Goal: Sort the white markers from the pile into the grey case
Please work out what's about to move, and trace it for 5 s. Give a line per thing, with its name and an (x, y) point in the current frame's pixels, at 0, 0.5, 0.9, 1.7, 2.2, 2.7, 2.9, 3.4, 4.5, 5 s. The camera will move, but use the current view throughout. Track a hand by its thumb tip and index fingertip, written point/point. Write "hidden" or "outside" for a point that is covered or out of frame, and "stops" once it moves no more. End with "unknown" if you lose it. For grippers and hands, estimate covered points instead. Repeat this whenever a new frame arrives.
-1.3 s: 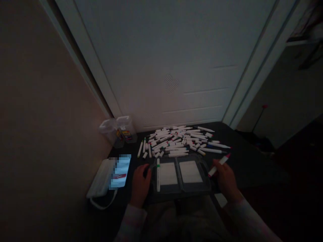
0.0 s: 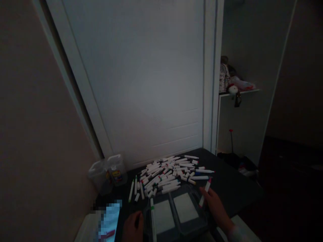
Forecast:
white marker with pink tip: (205, 192) (208, 197) (209, 196) (208, 196) (207, 196) (208, 197) (209, 196) (194, 156) (198, 159) (191, 162)
left hand: (141, 216)/(143, 215) (143, 219)/(144, 218) (143, 218)/(144, 218) (144, 219)/(144, 219) (145, 216)/(145, 217) (145, 217)/(145, 217) (143, 215)/(141, 214) (141, 173)/(142, 173) (168, 197)/(168, 192) (169, 197)/(169, 192)
right hand: (200, 189)/(199, 193) (201, 191)/(202, 198) (202, 192)/(204, 198) (202, 191)/(204, 198) (202, 192)/(204, 199) (201, 191)/(204, 199) (202, 191)/(205, 198) (189, 156)/(191, 160) (197, 154)/(198, 158) (188, 158)/(190, 161)

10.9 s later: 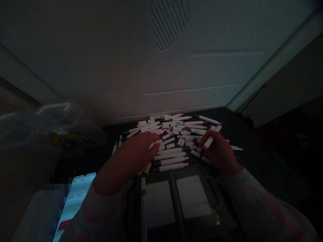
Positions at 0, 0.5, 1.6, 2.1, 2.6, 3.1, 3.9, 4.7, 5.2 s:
white marker with pink tip: (212, 136) (215, 136) (210, 138) (209, 139) (211, 132) (199, 114) (181, 128) (182, 125) (214, 107)
left hand: (158, 143)/(160, 142) (173, 164)/(176, 161) (171, 161)/(175, 160) (171, 161)/(176, 159) (172, 161)/(175, 160) (172, 161)/(175, 160) (174, 161)/(176, 160) (171, 160)/(175, 160) (170, 161)/(175, 161)
right hand: (209, 130)/(209, 140) (211, 129)/(211, 135) (200, 137)/(203, 143) (203, 135)/(199, 146) (206, 128)/(203, 137) (189, 114)/(183, 116) (173, 131)/(170, 132) (177, 129)/(173, 130) (197, 111)/(192, 110)

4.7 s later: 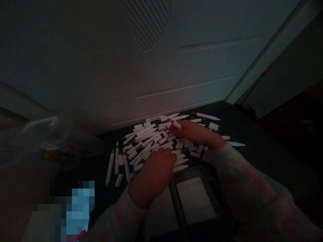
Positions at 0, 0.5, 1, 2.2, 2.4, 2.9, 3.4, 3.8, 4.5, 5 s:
white marker with pink tip: (178, 126) (209, 106) (194, 116) (193, 131) (195, 132) (208, 115) (215, 122) (213, 114) hidden hidden
left hand: (170, 165)/(175, 164) (169, 165)/(174, 165) (176, 162)/(178, 154) (169, 149)/(186, 199) (171, 151)/(189, 203) (107, 129)/(144, 130) (65, 136)/(120, 104) (63, 138)/(116, 109) unknown
right hand: (174, 130)/(170, 132) (192, 111)/(187, 110) (184, 116)/(173, 122) (186, 144)/(179, 143) (191, 146)/(182, 148) (200, 105)/(190, 105) (206, 110)/(184, 107) (204, 116)/(188, 118) unknown

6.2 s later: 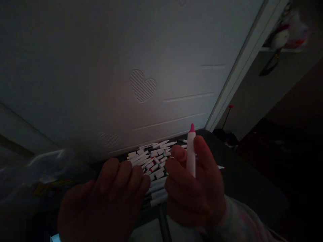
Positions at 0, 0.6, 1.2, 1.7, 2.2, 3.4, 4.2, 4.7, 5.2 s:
white marker with pink tip: (191, 158) (190, 164) (155, 152) (121, 149) hidden (131, 162) (124, 161) (127, 164) (124, 165)
left hand: (95, 183)/(98, 197) (102, 176)/(111, 190) (164, 171)/(167, 168) (132, 154)/(133, 144) unknown
right hand: (197, 134)/(179, 160) (185, 136)/(155, 148) (154, 151)/(138, 152) (172, 138)/(162, 138) (188, 129)/(181, 129) (184, 131)/(179, 132) (161, 150)/(157, 152) stops

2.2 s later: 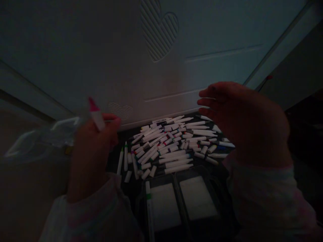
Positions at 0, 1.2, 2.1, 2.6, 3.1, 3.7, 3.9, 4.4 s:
white marker with pink tip: hidden (144, 134) (137, 133) (140, 136) (137, 137) (135, 130) (118, 122) (84, 122)
right hand: (227, 89)/(215, 90) (219, 93)/(211, 95) (181, 120)/(175, 123) (181, 120)/(175, 123) (181, 120)/(175, 123) (180, 121)/(174, 124) (174, 131)/(169, 135) (163, 145)/(160, 146)

